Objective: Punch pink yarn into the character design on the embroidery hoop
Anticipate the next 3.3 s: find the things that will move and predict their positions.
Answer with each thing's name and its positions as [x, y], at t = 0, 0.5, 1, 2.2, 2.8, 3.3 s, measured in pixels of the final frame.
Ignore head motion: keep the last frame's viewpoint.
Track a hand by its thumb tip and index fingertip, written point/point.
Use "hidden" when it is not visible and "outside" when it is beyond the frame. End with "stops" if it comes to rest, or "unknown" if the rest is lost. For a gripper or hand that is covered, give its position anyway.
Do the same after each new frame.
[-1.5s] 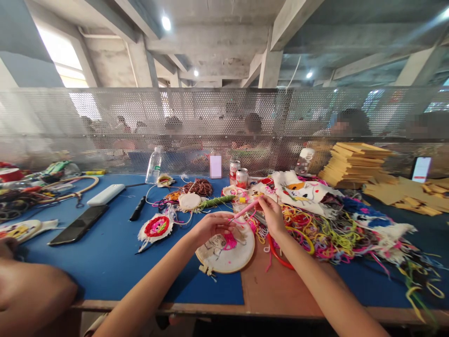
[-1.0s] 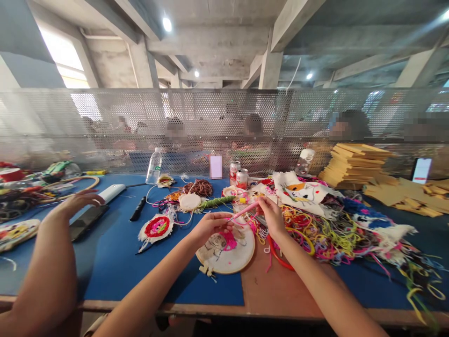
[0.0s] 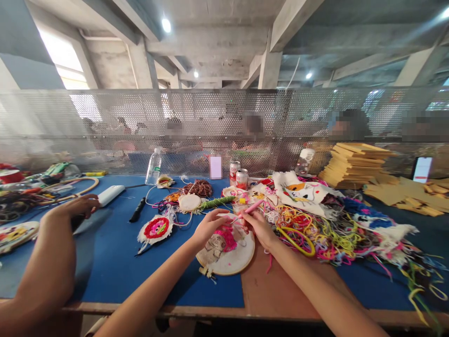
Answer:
embroidery hoop with pink character design: [226, 246] [225, 244] [224, 241] [223, 230] stops
pink punch needle with yarn: [250, 209] [339, 179] [250, 207] [257, 238] [255, 239] [240, 247]
left hand: [229, 217]/[230, 213] [214, 218]/[204, 220] [214, 211]/[207, 219] [203, 206]/[197, 216] stops
right hand: [241, 211]/[240, 216] [322, 166]/[318, 172] [242, 213]/[242, 218] [244, 242]/[239, 241] [242, 245]/[235, 244] [232, 246]/[228, 246]

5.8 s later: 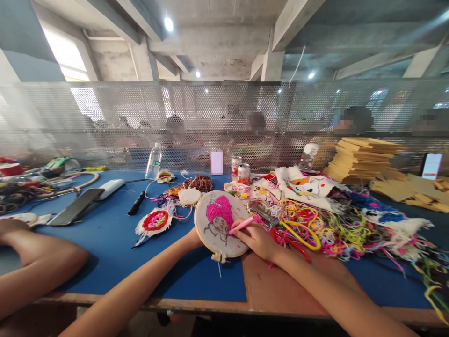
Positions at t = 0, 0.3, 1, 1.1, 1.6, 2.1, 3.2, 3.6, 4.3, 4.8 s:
embroidery hoop with pink character design: [222, 225] [224, 223] [228, 218] stops
pink punch needle with yarn: [242, 225] [242, 227] [242, 219] [246, 218] [252, 216] [244, 225] [248, 221] [244, 222] [249, 219] [245, 230]
right hand: [233, 230]/[229, 234] [233, 232]/[228, 234] [236, 226]/[230, 228] [240, 225]/[233, 228] [246, 222]/[239, 225] [239, 231]/[234, 230] [243, 227]/[237, 227] [238, 228]/[233, 228] [243, 225]/[238, 226] [237, 229]/[231, 230]

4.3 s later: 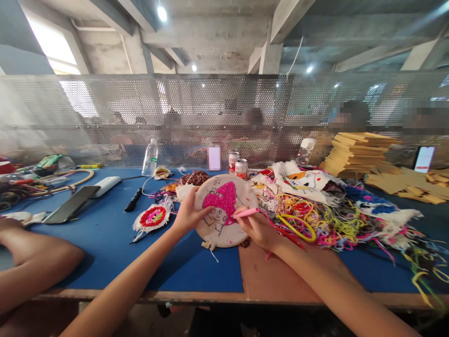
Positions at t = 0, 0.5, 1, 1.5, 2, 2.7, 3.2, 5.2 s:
embroidery hoop with pink character design: [225, 211] [225, 211] [224, 210] [225, 210] [224, 209] [225, 209] [224, 210] [217, 226]
pink punch needle with yarn: [246, 213] [241, 224] [248, 210] [240, 221] [246, 209] [242, 216] [248, 210] [239, 220]
left hand: [213, 206]/[205, 189] [213, 206]/[205, 188] [213, 205]/[205, 190] [213, 206]/[205, 189] [212, 205]/[205, 189] [213, 205]/[205, 189] [213, 205]/[205, 188] [198, 200]/[199, 205]
right hand: [239, 220]/[234, 220] [233, 223]/[228, 224] [242, 215]/[237, 217] [236, 222]/[229, 222] [240, 216]/[236, 215] [233, 221]/[232, 223] [239, 215]/[237, 218] [231, 227]/[231, 228]

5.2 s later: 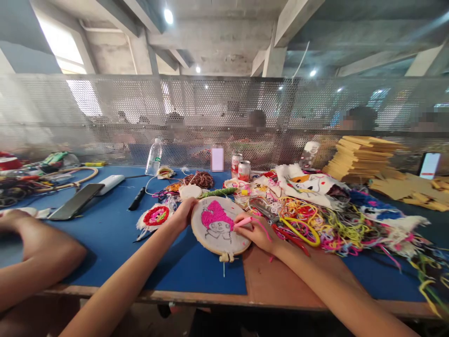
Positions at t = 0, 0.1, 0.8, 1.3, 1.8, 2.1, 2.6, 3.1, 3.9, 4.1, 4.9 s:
pink punch needle with yarn: [243, 222] [242, 226] [255, 220] [255, 220] [240, 227] [243, 231] [241, 226] [246, 218] [249, 217] stops
left hand: [202, 200]/[203, 205] [207, 199]/[207, 206] [213, 201]/[208, 194] stops
right hand: [235, 228]/[234, 229] [234, 230]/[234, 230] [245, 225]/[239, 225] [244, 227]/[240, 225] [233, 233]/[233, 232] [235, 234]/[229, 233] [236, 232]/[231, 232] [238, 227]/[237, 228] stops

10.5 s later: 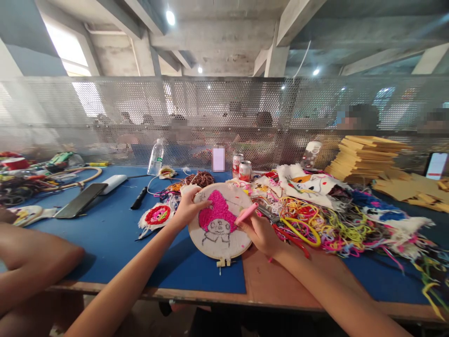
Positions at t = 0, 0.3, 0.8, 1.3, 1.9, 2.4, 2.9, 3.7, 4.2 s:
pink punch needle with yarn: [247, 213] [238, 223] [250, 212] [242, 216] [250, 221] [242, 227] [253, 215] [249, 215] [243, 222]
right hand: [239, 222]/[238, 220] [233, 230]/[234, 231] [241, 220]/[239, 218] [237, 224]/[236, 227] [240, 225]/[239, 230] [234, 229]/[234, 232] [243, 221]/[240, 224] [239, 223]/[241, 225] [232, 228]/[238, 230]

